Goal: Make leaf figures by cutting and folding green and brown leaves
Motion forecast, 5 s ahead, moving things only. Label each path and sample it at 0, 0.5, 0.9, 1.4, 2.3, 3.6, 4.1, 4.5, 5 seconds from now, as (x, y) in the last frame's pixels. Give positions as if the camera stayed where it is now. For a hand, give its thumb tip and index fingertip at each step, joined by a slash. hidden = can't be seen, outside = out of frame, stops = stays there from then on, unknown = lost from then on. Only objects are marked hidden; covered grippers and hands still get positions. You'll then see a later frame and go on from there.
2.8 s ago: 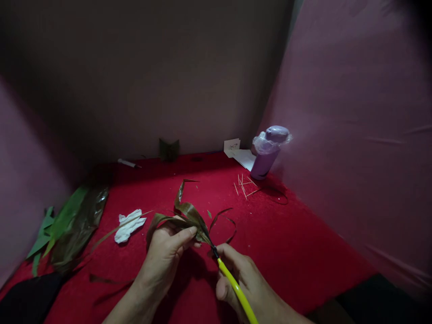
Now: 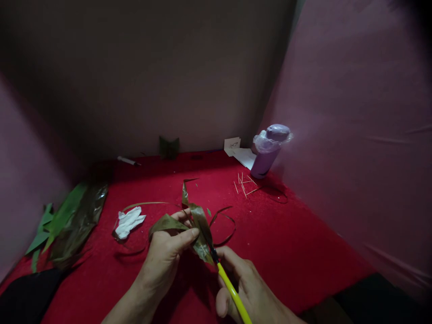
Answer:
yellow-handled scissors: (221, 268) (222, 269) (223, 271) (223, 269) (227, 267) (231, 264) (216, 280) (213, 274) (215, 269)
long brown leaf: (198, 229) (200, 230) (201, 232) (204, 233) (207, 234) (214, 234) (197, 232) (190, 229) (195, 230)
left hand: (199, 226)/(192, 211) (202, 229)/(194, 210) (202, 230)/(192, 209) (207, 235)/(195, 210) (209, 237)/(198, 209) (217, 245)/(205, 211) (194, 223)/(200, 217) (189, 221)/(193, 219) (191, 220)/(192, 221)
right hand: (205, 295)/(209, 267) (207, 295)/(208, 269) (212, 297)/(210, 274) (207, 300)/(211, 271) (232, 302)/(212, 267) (231, 284)/(211, 263) (209, 306)/(206, 279) (203, 299)/(203, 271) (203, 294)/(204, 274)

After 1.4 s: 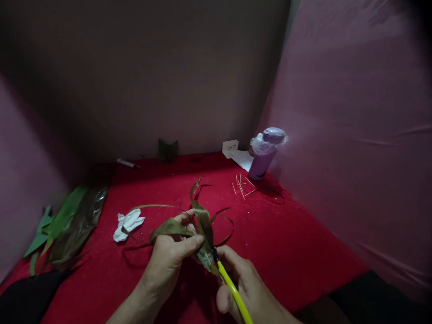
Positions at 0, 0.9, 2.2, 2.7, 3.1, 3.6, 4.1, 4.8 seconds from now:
yellow-handled scissors: (221, 267) (224, 264) (229, 261) (214, 279) (211, 273) (213, 268) (210, 276) (210, 266)
long brown leaf: (203, 232) (205, 233) (212, 234) (195, 232) (188, 229) (194, 230) (187, 231) (181, 223)
left hand: (205, 234)/(193, 211) (207, 236)/(197, 210) (215, 244)/(203, 212) (193, 222)/(198, 217) (188, 221)/(192, 220) (190, 220)/(191, 222) (188, 226)/(185, 222) (185, 219)/(180, 223)
right hand: (205, 296)/(209, 269) (229, 297)/(211, 266) (228, 280)/(209, 262) (207, 305)/(205, 278) (202, 297)/(201, 271) (202, 292)/(203, 273) (205, 302)/(200, 274) (209, 292)/(197, 268)

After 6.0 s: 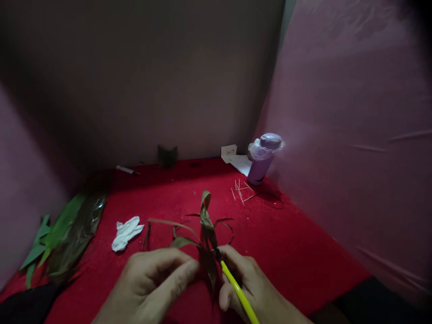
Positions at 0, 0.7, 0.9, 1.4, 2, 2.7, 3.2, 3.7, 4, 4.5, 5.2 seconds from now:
yellow-handled scissors: (225, 268) (216, 284) (215, 289) (211, 290) (215, 294) (215, 296) (215, 294) stops
long brown leaf: (207, 236) (187, 234) (191, 243) (189, 246) (191, 249) (192, 251) (193, 250) stops
left hand: (196, 262)/(194, 269) (183, 220)/(176, 223) (184, 225)/(182, 230) (184, 229)/(178, 232) (185, 230)/(183, 234) (187, 231)/(188, 241) (188, 233)/(187, 242) (191, 235)/(187, 243) (193, 235)/(188, 247) (192, 238)/(191, 247) (191, 239)/(189, 248)
right hand: (211, 287)/(214, 273) (216, 317)/(205, 294) (222, 313)/(199, 296) (217, 315)/(200, 300) outside/(202, 304) outside/(203, 299) outside/(206, 313) outside/(205, 298) (200, 322)/(203, 295) outside/(202, 303) (203, 323)/(201, 296)

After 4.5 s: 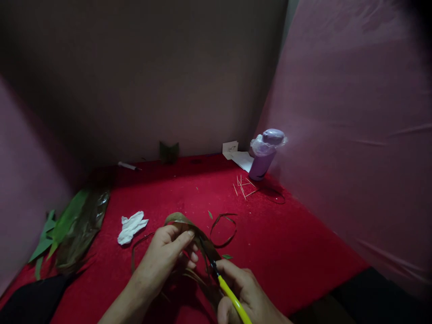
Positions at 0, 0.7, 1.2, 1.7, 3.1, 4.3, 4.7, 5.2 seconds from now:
yellow-handled scissors: (221, 281) (221, 281) (220, 279) (220, 281) (219, 285) (218, 276) (219, 274) (219, 270)
long brown leaf: (202, 240) (201, 241) (202, 243) (194, 240) (193, 248) (189, 235) (188, 230) (192, 234)
left hand: (198, 231)/(197, 239) (197, 232)/(195, 241) (199, 235)/(197, 243) (195, 231)/(194, 214) (189, 224)/(183, 213) (184, 211)/(188, 221) (178, 207)/(188, 220) (192, 224)/(188, 230)
right hand: (209, 314)/(209, 291) (211, 310)/(207, 286) (207, 308)/(206, 288) (206, 310)/(208, 295) (217, 306)/(207, 298) (216, 294)/(204, 282) (216, 290)/(206, 279) (221, 278)/(206, 275)

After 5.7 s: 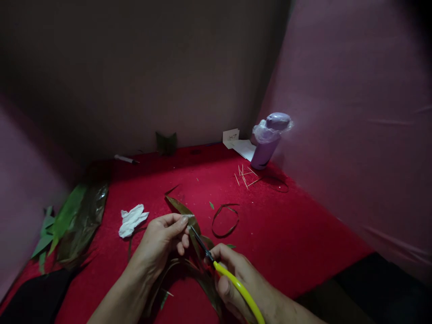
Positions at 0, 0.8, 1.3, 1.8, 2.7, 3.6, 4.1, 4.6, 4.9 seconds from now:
left hand: (193, 219)/(189, 229) (195, 222)/(191, 228) (196, 223)/(192, 229) (198, 225)/(195, 231) (194, 221)/(193, 221) (200, 227)/(197, 217) (196, 221)/(197, 216) (195, 222)/(194, 219) (197, 225)/(195, 221)
right hand: (221, 283)/(208, 271) (216, 284)/(204, 262) (203, 291)/(207, 264) (219, 289)/(202, 257) (203, 291)/(207, 267) (208, 286)/(203, 261) (205, 292)/(206, 266) (200, 301)/(206, 268) (201, 303)/(203, 263)

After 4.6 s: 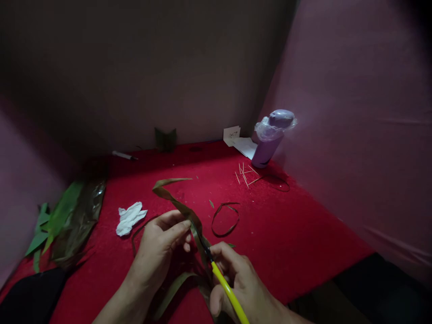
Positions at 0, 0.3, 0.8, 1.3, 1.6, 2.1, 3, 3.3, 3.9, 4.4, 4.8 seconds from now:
left hand: (195, 221)/(194, 218) (197, 225)/(195, 221) (198, 227)/(197, 219) (198, 227)/(197, 223) (190, 220)/(191, 214) (192, 227)/(193, 213) (190, 223)/(189, 209) (192, 227)/(192, 211) (187, 222)/(187, 208) (189, 228)/(189, 211) (190, 227)/(190, 210)
right hand: (200, 304)/(206, 269) (201, 306)/(203, 264) (199, 307)/(203, 266) (204, 295)/(204, 269) (205, 304)/(206, 272) (203, 318)/(203, 269) (211, 317)/(206, 269) (207, 317)/(208, 273) (210, 314)/(207, 274) stops

